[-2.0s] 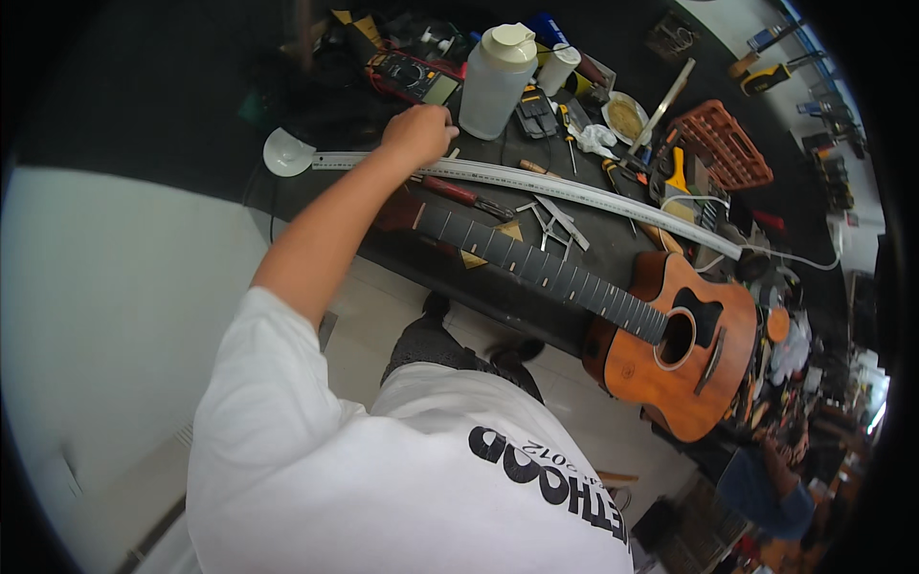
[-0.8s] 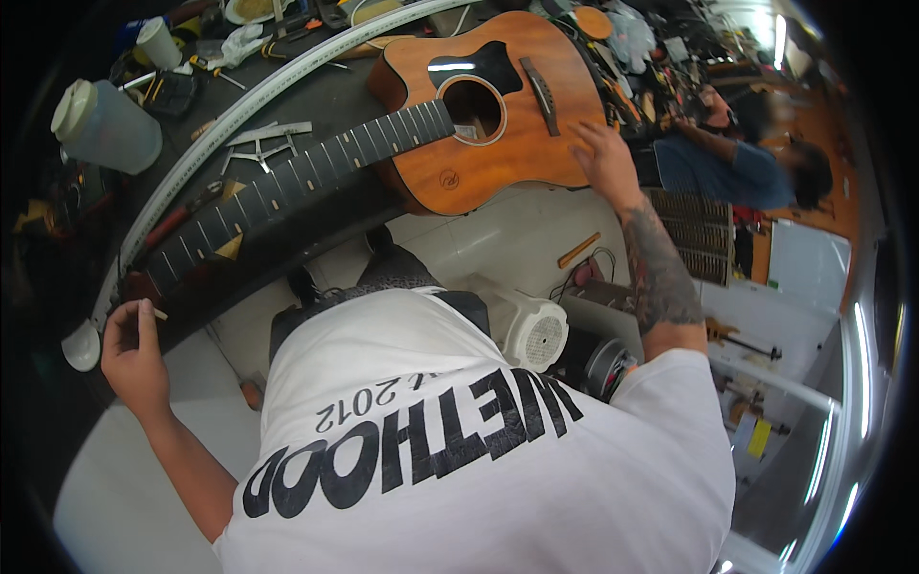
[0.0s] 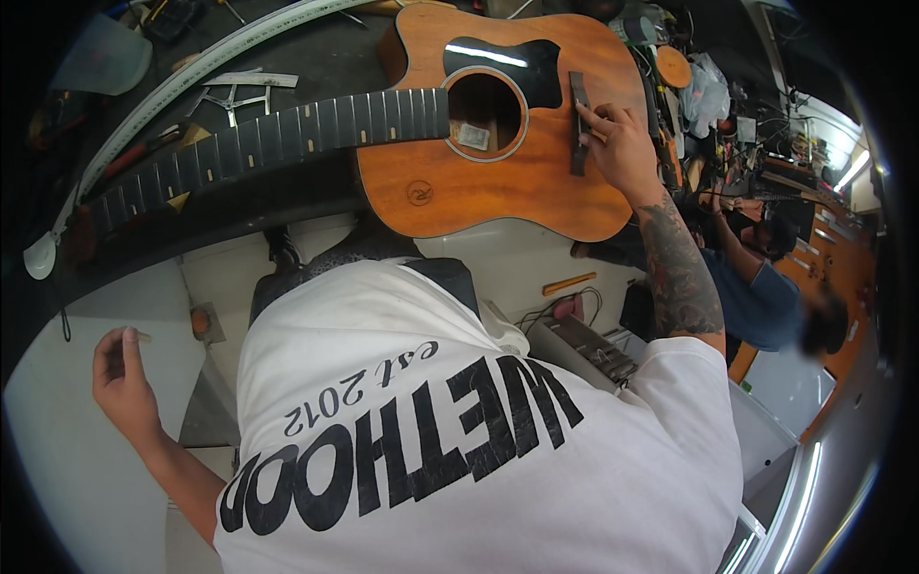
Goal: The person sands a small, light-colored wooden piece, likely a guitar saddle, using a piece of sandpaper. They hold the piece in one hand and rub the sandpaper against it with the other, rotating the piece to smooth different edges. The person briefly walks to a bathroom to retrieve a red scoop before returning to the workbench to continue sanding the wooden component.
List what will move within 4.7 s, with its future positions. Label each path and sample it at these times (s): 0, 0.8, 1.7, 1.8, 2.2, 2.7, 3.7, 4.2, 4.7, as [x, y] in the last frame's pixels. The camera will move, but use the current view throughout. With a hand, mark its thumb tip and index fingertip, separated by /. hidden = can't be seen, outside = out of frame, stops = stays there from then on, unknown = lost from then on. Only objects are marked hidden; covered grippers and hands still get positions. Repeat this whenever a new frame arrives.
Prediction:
small cream guitar nut piece: [142, 336] [134, 338] [85, 273] [84, 257] [105, 217] [103, 216] [102, 221] [78, 210] [430, 237]
left hand: [126, 332]/[125, 330] [117, 334]/[116, 331] [72, 268]/[77, 261] [73, 246]/[77, 242] [96, 205]/[99, 205] [103, 239]/[91, 194] [106, 238]/[94, 183] [80, 231]/[68, 187] [423, 262]/[422, 214]
right hand: [589, 139]/[580, 110] [591, 139]/[581, 106] [604, 142]/[593, 107] [604, 141]/[593, 106] [608, 143]/[596, 107] [610, 143]/[600, 109] [613, 142]/[603, 109] [581, 143]/[578, 103] [670, 180]/[676, 174]

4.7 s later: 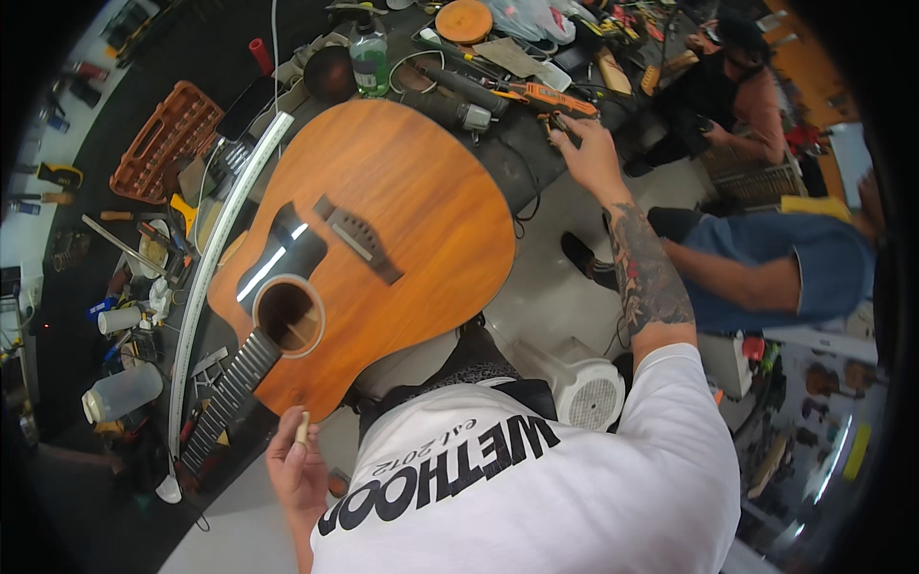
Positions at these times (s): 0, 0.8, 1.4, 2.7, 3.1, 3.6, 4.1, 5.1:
small cream guitar nut piece: [303, 428] [391, 356] [442, 389] [572, 377] [568, 370] [582, 374] [579, 370] [574, 380]
gray-brown sandpaper piece: [507, 57] [510, 60] [599, 339] [653, 384] [624, 399] [625, 400] [631, 401] [612, 410]
left hand: [300, 449]/[292, 415] [405, 362]/[366, 340] [444, 404]/[330, 342] [574, 396]/[537, 347] [572, 391]/[532, 344] [583, 392]/[555, 339] [569, 391]/[553, 333] [567, 406]/[556, 357]
right hand: [552, 131]/[558, 115] [509, 27]/[507, 28] [549, 334]/[531, 298] [632, 343]/[627, 326] [602, 361]/[595, 345] [602, 361]/[606, 336] [598, 364]/[599, 338] [595, 380]/[587, 324]

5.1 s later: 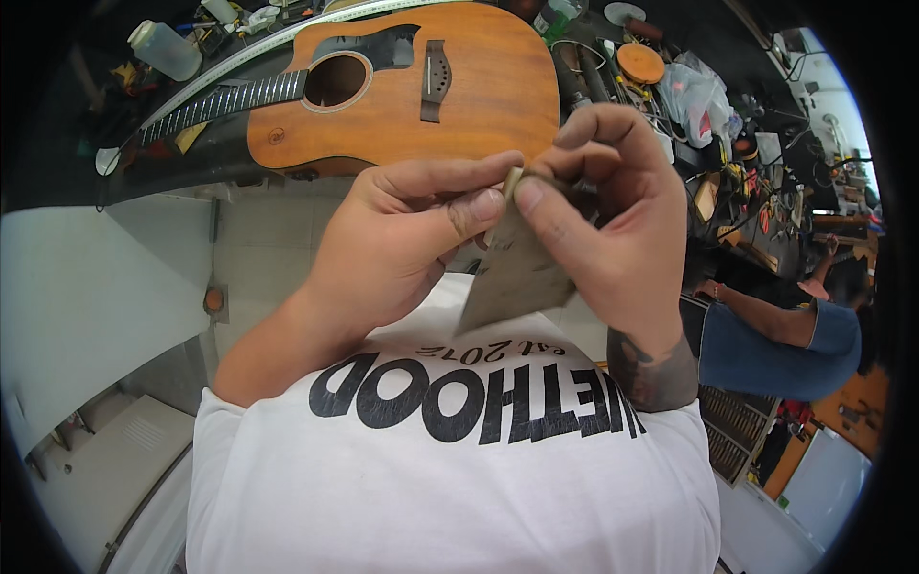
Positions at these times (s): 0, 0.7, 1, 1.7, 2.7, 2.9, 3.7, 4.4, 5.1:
small cream guitar nut piece: [511, 184] [505, 200] [478, 168] [481, 136] [522, 169] [513, 164] [513, 170] [496, 191] [501, 192]
gray-brown sandpaper piece: [517, 265] [513, 272] [539, 232] [517, 239] [539, 230] [531, 222] [543, 222] [544, 233] [562, 226]
left hand: [486, 194]/[512, 154] [479, 185]/[513, 152] [457, 153]/[488, 126] [462, 149]/[453, 120] [511, 195]/[511, 162] [502, 187]/[502, 164] [497, 191]/[492, 179] [485, 199]/[485, 191] [483, 202]/[480, 195]
right hand: [532, 187]/[561, 128] [532, 207]/[560, 149] [572, 181]/[574, 155] [529, 155]/[532, 128] [554, 153]/[554, 125] [547, 155]/[551, 118] [545, 166]/[574, 130] [528, 176]/[537, 136] [533, 179]/[527, 130]

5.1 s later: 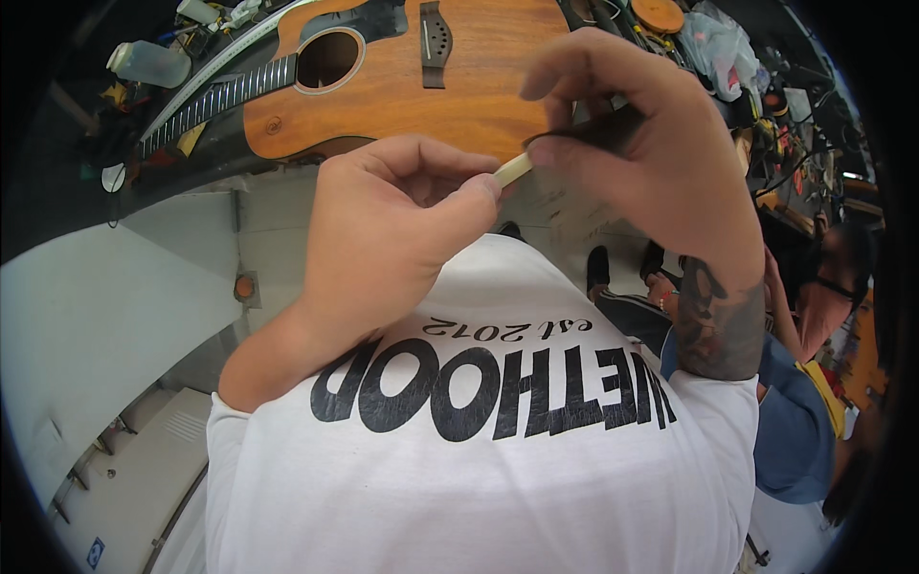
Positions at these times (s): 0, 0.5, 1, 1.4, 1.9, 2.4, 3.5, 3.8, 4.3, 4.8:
small cream guitar nut piece: [513, 169] [493, 113] [542, 122] [519, 142] [522, 141] [524, 134] [502, 131] [494, 127] [481, 133] [505, 161]
gray-brown sandpaper piece: [586, 208] [580, 221] [520, 231] [523, 221] [523, 225] [519, 218] [587, 188] [604, 181] [539, 222] [526, 234]
left hand: [491, 183]/[488, 174] [460, 138]/[463, 125] [491, 178]/[498, 139] [485, 194]/[498, 158] [478, 193]/[502, 162] [476, 186]/[495, 152] [446, 151]/[454, 121] [451, 124]/[448, 83] [462, 116]/[469, 83] [489, 176]/[500, 140]
right hand: [548, 152]/[534, 95] [583, 135]/[573, 109] [544, 140]/[586, 74] [555, 139]/[609, 75] [558, 135]/[614, 72] [547, 140]/[601, 70] [589, 148]/[580, 91] [557, 157]/[550, 120] [564, 167]/[558, 141] [545, 178]/[549, 149]

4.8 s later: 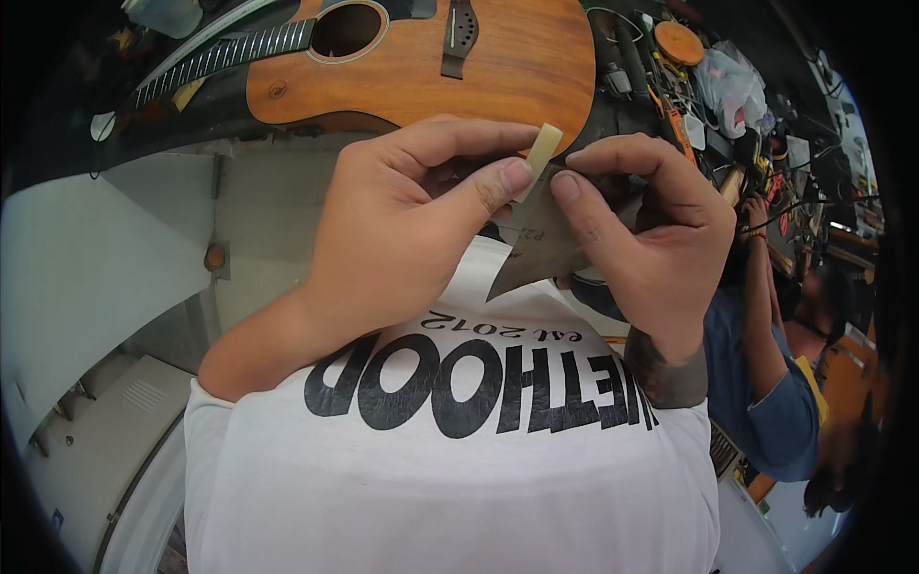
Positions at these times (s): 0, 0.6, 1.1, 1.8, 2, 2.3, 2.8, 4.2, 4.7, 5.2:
small cream guitar nut piece: [536, 161] [532, 194] [544, 178] [544, 195] [542, 199] [543, 205] [527, 221] [476, 103] [377, 35] [238, 63]
gray-brown sandpaper piece: [543, 237] [548, 251] [560, 247] [556, 261] [548, 271] [556, 271] [513, 279] [476, 143] [361, 93] [200, 109]
left hand: [520, 173]/[532, 139] [508, 216]/[527, 180] [524, 203]/[542, 169] [527, 218]/[547, 188] [521, 223]/[542, 193] [519, 229]/[540, 199] [497, 250]/[524, 211] [452, 115]/[482, 97] [355, 33]/[390, 35] [221, 62]/[261, 58]
right hand: [571, 185]/[580, 158] [568, 175]/[604, 150] [572, 180]/[611, 151] [574, 192]/[611, 165] [571, 197]/[610, 169] [569, 208]/[616, 174] [556, 228]/[602, 201] [506, 111]/[551, 81] [431, 48]/[470, 36] [262, 48]/[284, 29]

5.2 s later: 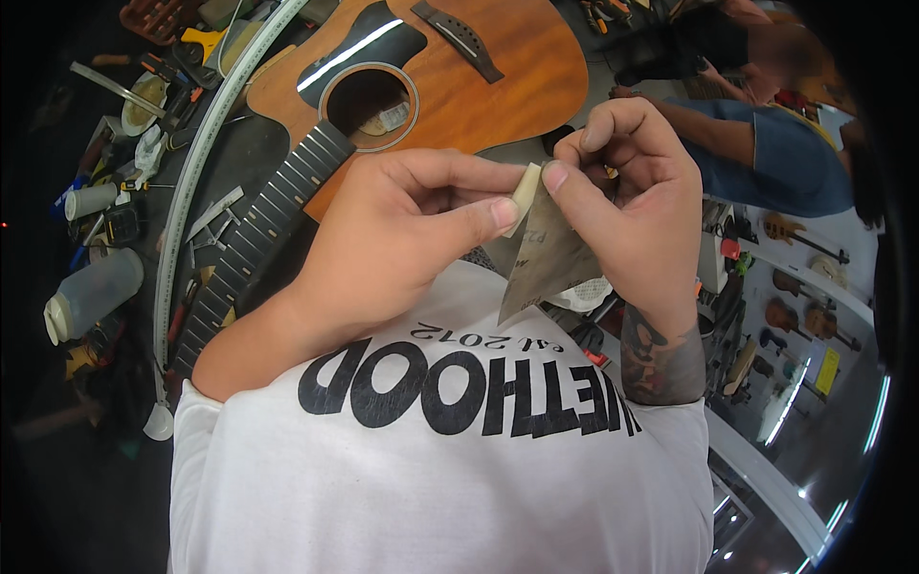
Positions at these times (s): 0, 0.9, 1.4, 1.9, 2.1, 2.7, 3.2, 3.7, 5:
small cream guitar nut piece: [521, 198] [534, 237] [519, 217] [523, 218] [530, 213] [524, 199] [530, 198] [535, 189] hidden
gray-brown sandpaper piece: [546, 258] [545, 311] [525, 299] [530, 286] [539, 275] [583, 264] [515, 268] [507, 276] [705, 355]
left hand: [513, 210]/[525, 179] [517, 253]/[536, 214] [502, 237]/[520, 199] [499, 232]/[522, 198] [503, 230]/[525, 197] [507, 210]/[530, 173] [515, 213]/[538, 169] [513, 217]/[528, 179] [685, 331]/[695, 320]
right hand: [557, 172]/[580, 146] [562, 232]/[605, 203] [539, 230]/[582, 181] [557, 212]/[611, 142] [560, 207]/[623, 137] [618, 225]/[670, 155] [543, 209]/[574, 170] [539, 215]/[559, 227] [730, 322]/[727, 329]

